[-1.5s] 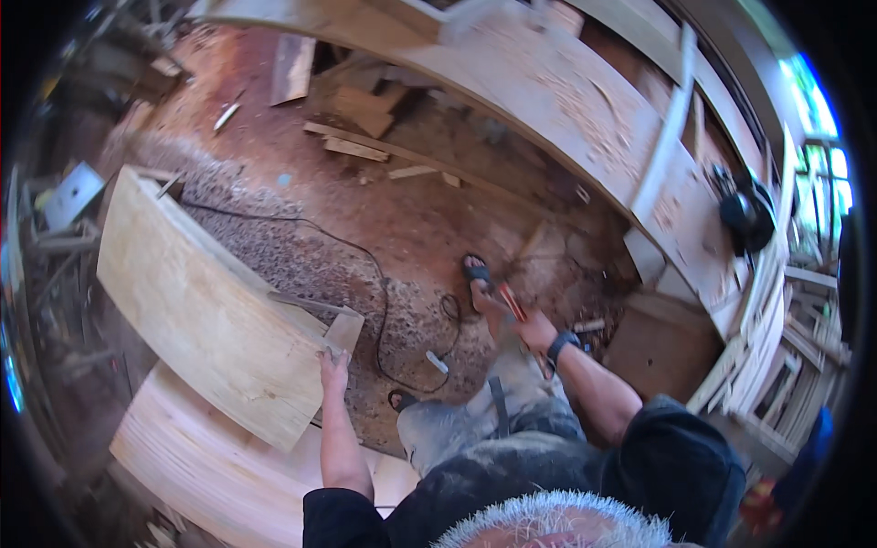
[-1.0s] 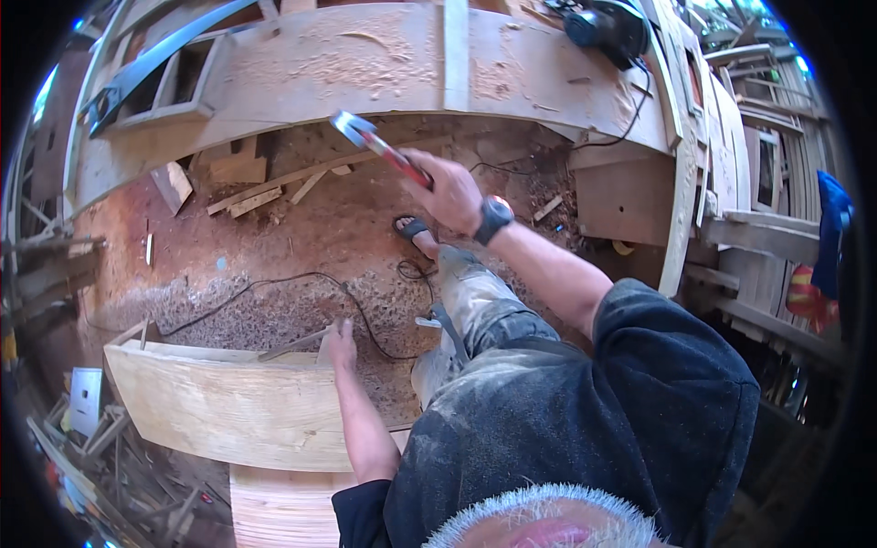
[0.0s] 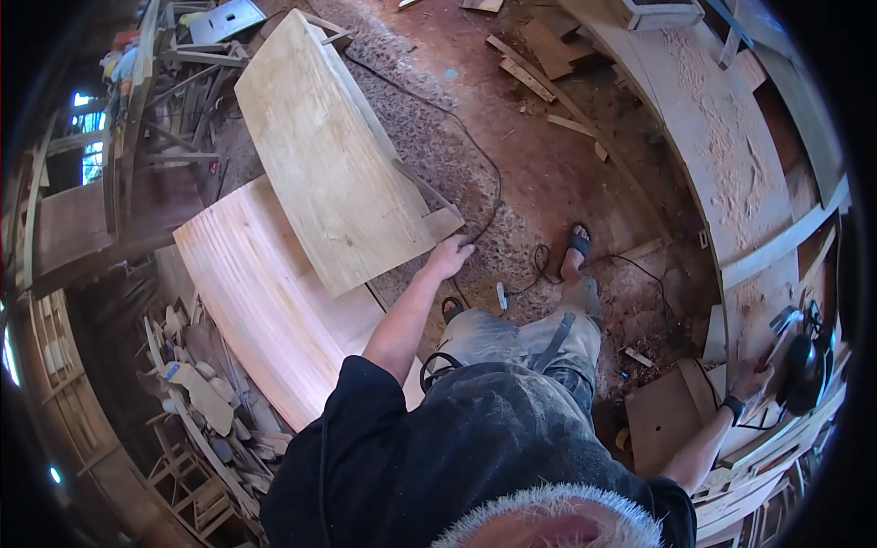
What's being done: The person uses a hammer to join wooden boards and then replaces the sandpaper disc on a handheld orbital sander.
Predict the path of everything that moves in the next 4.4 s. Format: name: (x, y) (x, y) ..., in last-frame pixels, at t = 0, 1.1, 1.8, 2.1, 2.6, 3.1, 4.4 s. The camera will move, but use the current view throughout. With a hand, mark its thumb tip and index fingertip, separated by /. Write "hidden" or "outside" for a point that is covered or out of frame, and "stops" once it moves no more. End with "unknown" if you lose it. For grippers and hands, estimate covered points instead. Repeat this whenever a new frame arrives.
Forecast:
red-handled claw hammer: (771, 347) (789, 337) (788, 330) (788, 328) (788, 328) (788, 318) (534, 253)
left hand: (470, 248)/(462, 238) (517, 293)/(508, 284) (471, 289)/(463, 282) (463, 289)/(455, 281) (454, 294)/(446, 287) (452, 300)/(445, 292) (526, 292)/(521, 259)
right hand: (758, 359)/(766, 363) (766, 348)/(774, 355) (765, 335)/(771, 344) (764, 336)/(773, 347) (763, 334)/(772, 347) (767, 327)/(769, 336) (521, 279)/(524, 273)

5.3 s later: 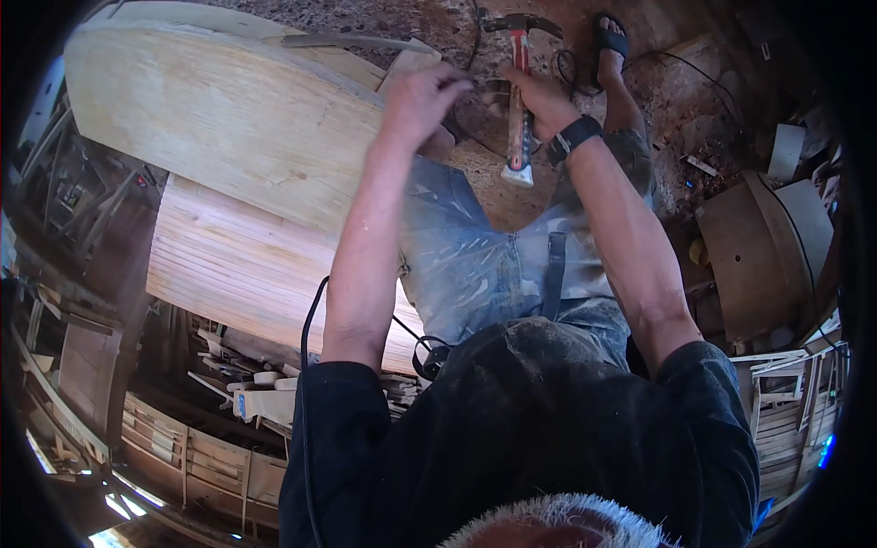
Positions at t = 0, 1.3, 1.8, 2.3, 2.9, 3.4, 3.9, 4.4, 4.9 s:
red-handled claw hammer: (521, 78) (461, 89) (449, 94) (448, 93) (460, 89) stops
long metal nail: (482, 85) (383, 79) (383, 78) (383, 78) (388, 69) (385, 75) stops
left hand: (464, 85)/(458, 75) (375, 71)/(373, 66) unknown
right hand: (503, 69)/(496, 79) (457, 97)/(468, 105) (444, 103)/(455, 112) (442, 102)/(453, 115) (456, 94)/(463, 108) (455, 99)/(462, 112) (452, 99)/(458, 112) (446, 100)/(457, 113) (453, 96)/(459, 110)

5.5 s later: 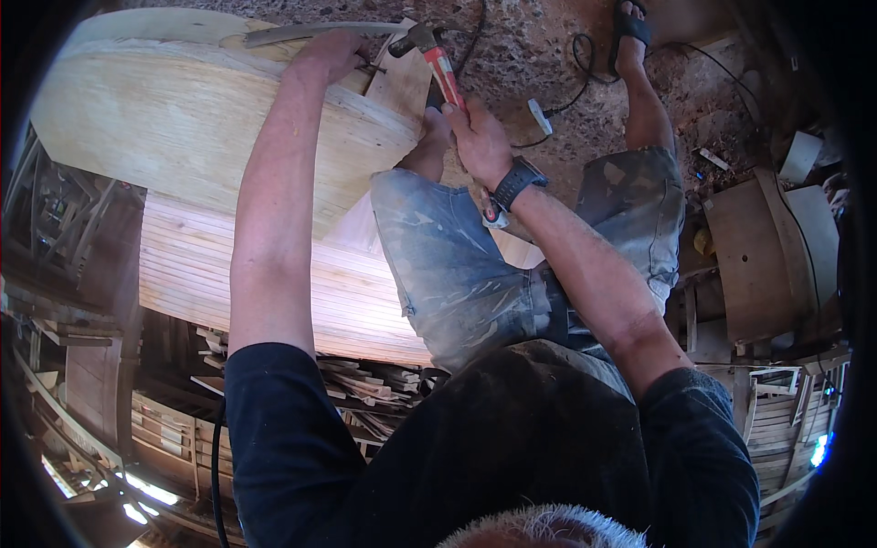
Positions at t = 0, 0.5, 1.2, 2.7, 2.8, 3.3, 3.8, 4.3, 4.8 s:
red-handled claw hammer: (451, 93) (461, 86) (452, 91) (489, 81) (493, 83) (477, 104) (451, 113) (456, 108) (473, 106)
left hand: (359, 59)/(361, 54) (358, 60)/(359, 54) (358, 59)/(359, 54) (357, 60)/(356, 56) (355, 62)/(354, 57) (353, 77)/(353, 72) (353, 77)/(353, 72) (354, 76)/(352, 72) (359, 70)/(355, 66)
right hand: (447, 108)/(457, 117) (454, 103)/(464, 113) (444, 104)/(456, 114) (479, 93)/(483, 107) (483, 93)/(486, 108) (471, 118)/(477, 131) (451, 126)/(457, 126) (453, 124)/(468, 132) (470, 122)/(477, 135)

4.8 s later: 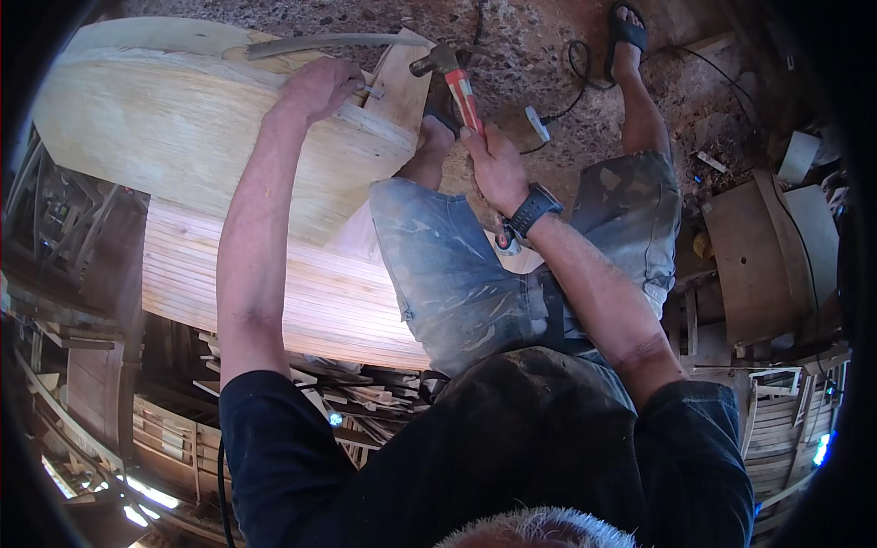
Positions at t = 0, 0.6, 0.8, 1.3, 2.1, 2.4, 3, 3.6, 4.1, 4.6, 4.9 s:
red-handled claw hammer: (470, 115) (464, 113) (449, 119) (442, 129) (447, 120) (455, 112) (475, 111) (454, 121) (536, 113) (520, 118) (547, 126)
long metal nail: (369, 93) (367, 94) (368, 94) (366, 92) (367, 94) (368, 94) (370, 92) (371, 92) (363, 102) (354, 115) (400, 140)
left hand: (359, 80)/(354, 77) (355, 87)/(355, 82) (355, 86)/(354, 82) (354, 87)/(354, 83) (353, 88)/(351, 84) (354, 87)/(350, 83) (356, 85)/(354, 78) (355, 84)/(353, 79) (352, 61)/(347, 56) (346, 126)/(343, 116) (392, 153)/(387, 145)
right hand: (466, 130)/(474, 143) (459, 129)/(467, 140) (448, 137)/(457, 143) (447, 135)/(458, 140) (445, 140)/(453, 143) (447, 133)/(455, 139) (465, 121)/(470, 134) (449, 135)/(462, 147) (526, 112)/(523, 132) (511, 121)/(516, 132) (529, 138)/(536, 148)

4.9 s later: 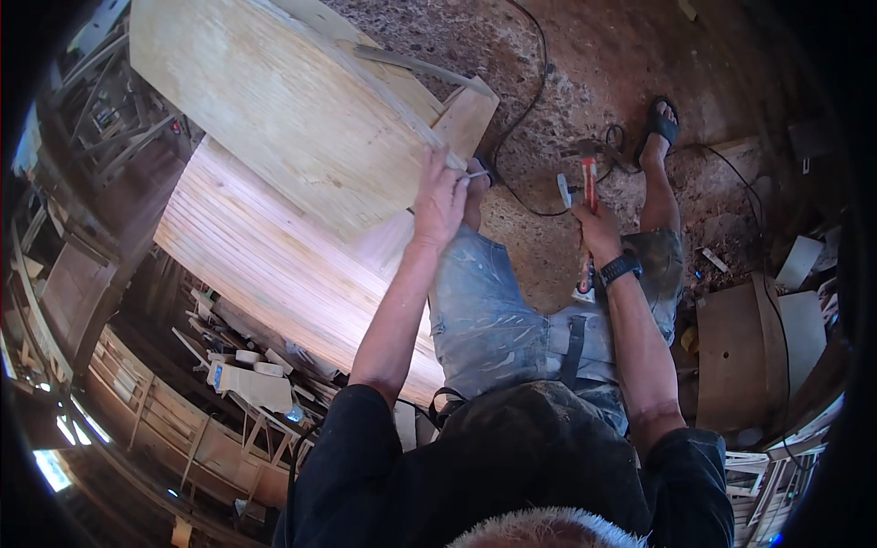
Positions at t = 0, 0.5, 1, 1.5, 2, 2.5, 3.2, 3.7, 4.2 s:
red-handled claw hammer: (591, 199) (675, 213) (795, 366) hidden hidden hidden hidden hidden hidden
long metal nail: (474, 174) (505, 226) (431, 216) hidden hidden hidden hidden hidden hidden
left hand: (464, 182)/(462, 175) (499, 232)/(498, 227) (427, 225)/(427, 231) (389, 270)/(397, 271) (444, 283)/(450, 285) (459, 258)/(464, 261) (363, 228)/(370, 230) (368, 257)/(384, 256) (419, 136)/(441, 142)
right hand: (573, 205)/(577, 215) (655, 225)/(659, 227) (747, 392)/(795, 373) unknown

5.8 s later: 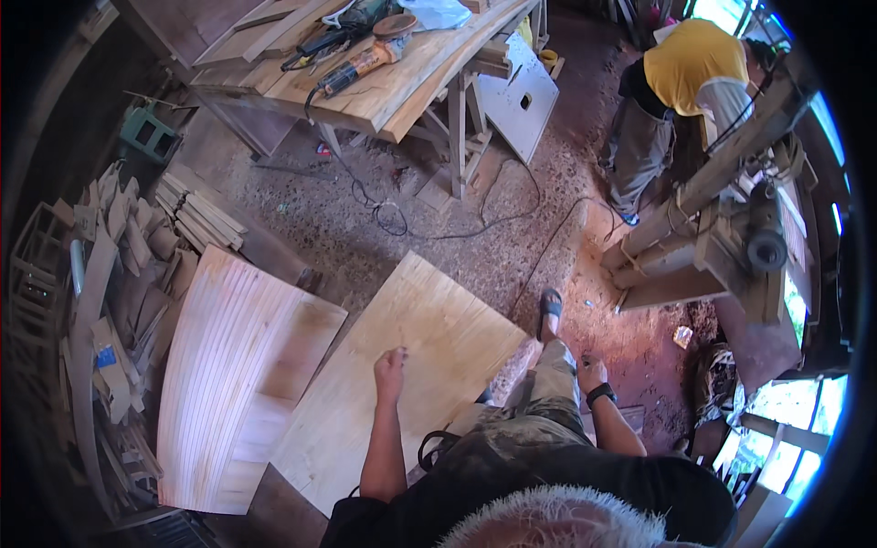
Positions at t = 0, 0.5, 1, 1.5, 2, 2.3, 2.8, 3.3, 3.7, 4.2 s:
long metal nail: (401, 341) (376, 98) (376, 100) hidden hidden hidden hidden (380, 112) stops
left hand: (399, 348)/(405, 356) (378, 105)/(371, 113) (378, 104)/(368, 110) (374, 81)/(360, 83) (382, 13)/(373, 2) (388, 31)/(394, 12) (382, 36)/(381, 17) (359, 65)/(356, 69) (361, 70)/(358, 62) (373, 51)/(360, 49)
right hand: (581, 365)/(583, 360) (582, 248)/(581, 248) (567, 198)/(567, 196) (471, 54)/(465, 51) (433, 41)/(429, 39) (422, 35)/(417, 33) (398, 39)/(389, 32) (388, 50)/(378, 36) (392, 49)/(380, 38) (391, 30)/(385, 27)

